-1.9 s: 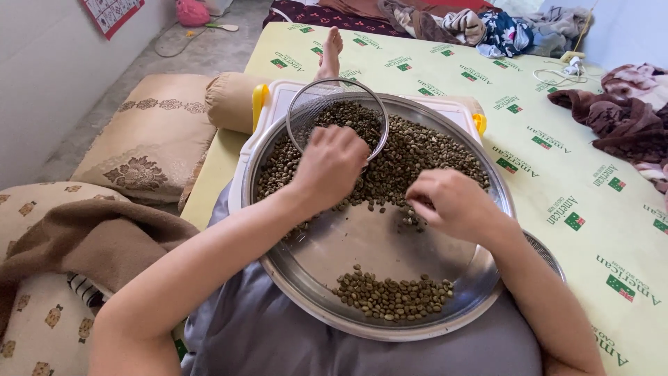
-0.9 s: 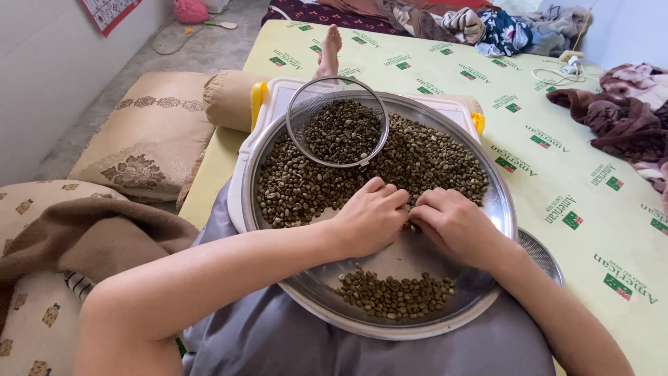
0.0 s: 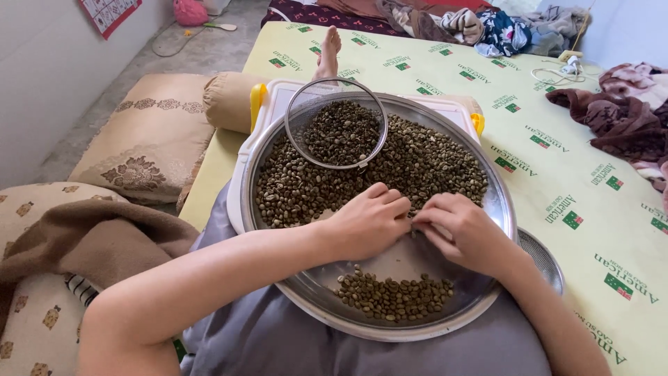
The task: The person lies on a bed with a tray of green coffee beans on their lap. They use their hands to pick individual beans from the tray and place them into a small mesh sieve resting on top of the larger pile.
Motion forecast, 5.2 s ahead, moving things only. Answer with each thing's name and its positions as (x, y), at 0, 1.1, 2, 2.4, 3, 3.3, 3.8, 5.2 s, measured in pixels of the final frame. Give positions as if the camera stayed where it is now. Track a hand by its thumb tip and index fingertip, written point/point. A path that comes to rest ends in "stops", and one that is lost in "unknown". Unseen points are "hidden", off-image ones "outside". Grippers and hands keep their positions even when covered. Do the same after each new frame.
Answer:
left hand: (406, 223)/(399, 225) (384, 174)/(377, 178) (412, 225)/(406, 218) (390, 215)/(390, 205) (346, 149)/(348, 147) (385, 202)/(383, 202) (396, 216)/(388, 213) (395, 209)/(385, 211)
right hand: (419, 229)/(417, 224) (425, 224)/(419, 221) (432, 227)/(434, 224) (409, 226)/(413, 222) (361, 132)/(358, 125) (384, 150)/(380, 147) (414, 216)/(415, 213) (394, 146)/(398, 147)

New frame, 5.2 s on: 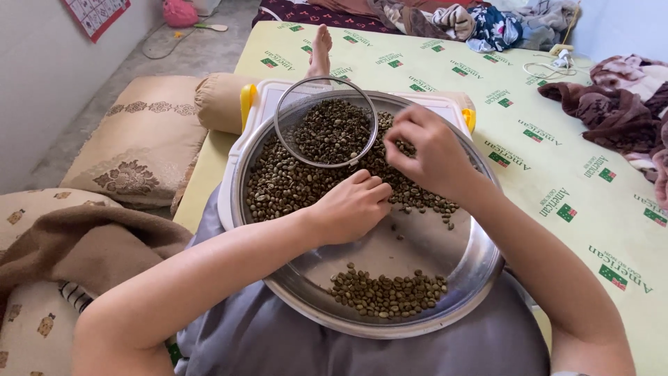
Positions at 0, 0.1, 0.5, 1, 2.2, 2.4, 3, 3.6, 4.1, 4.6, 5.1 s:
left hand: (389, 206)/(378, 209) (389, 206)/(381, 206) (372, 184)/(374, 182) (340, 147)/(335, 149) (401, 222)/(393, 227) (399, 220)/(395, 226) (328, 137)/(337, 137) (394, 230)/(402, 233) (389, 274)/(388, 274) (361, 281)/(361, 285) (358, 280)/(350, 277)
right hand: (386, 143)/(390, 144) (372, 135)/(374, 134) (371, 136)/(360, 112) (404, 205)/(402, 201) (413, 212)/(416, 211) (409, 212)/(414, 211) (402, 200)/(406, 195) (371, 166)/(373, 160) (409, 214)/(411, 211) (412, 215)/(412, 215) (405, 218)/(409, 218)

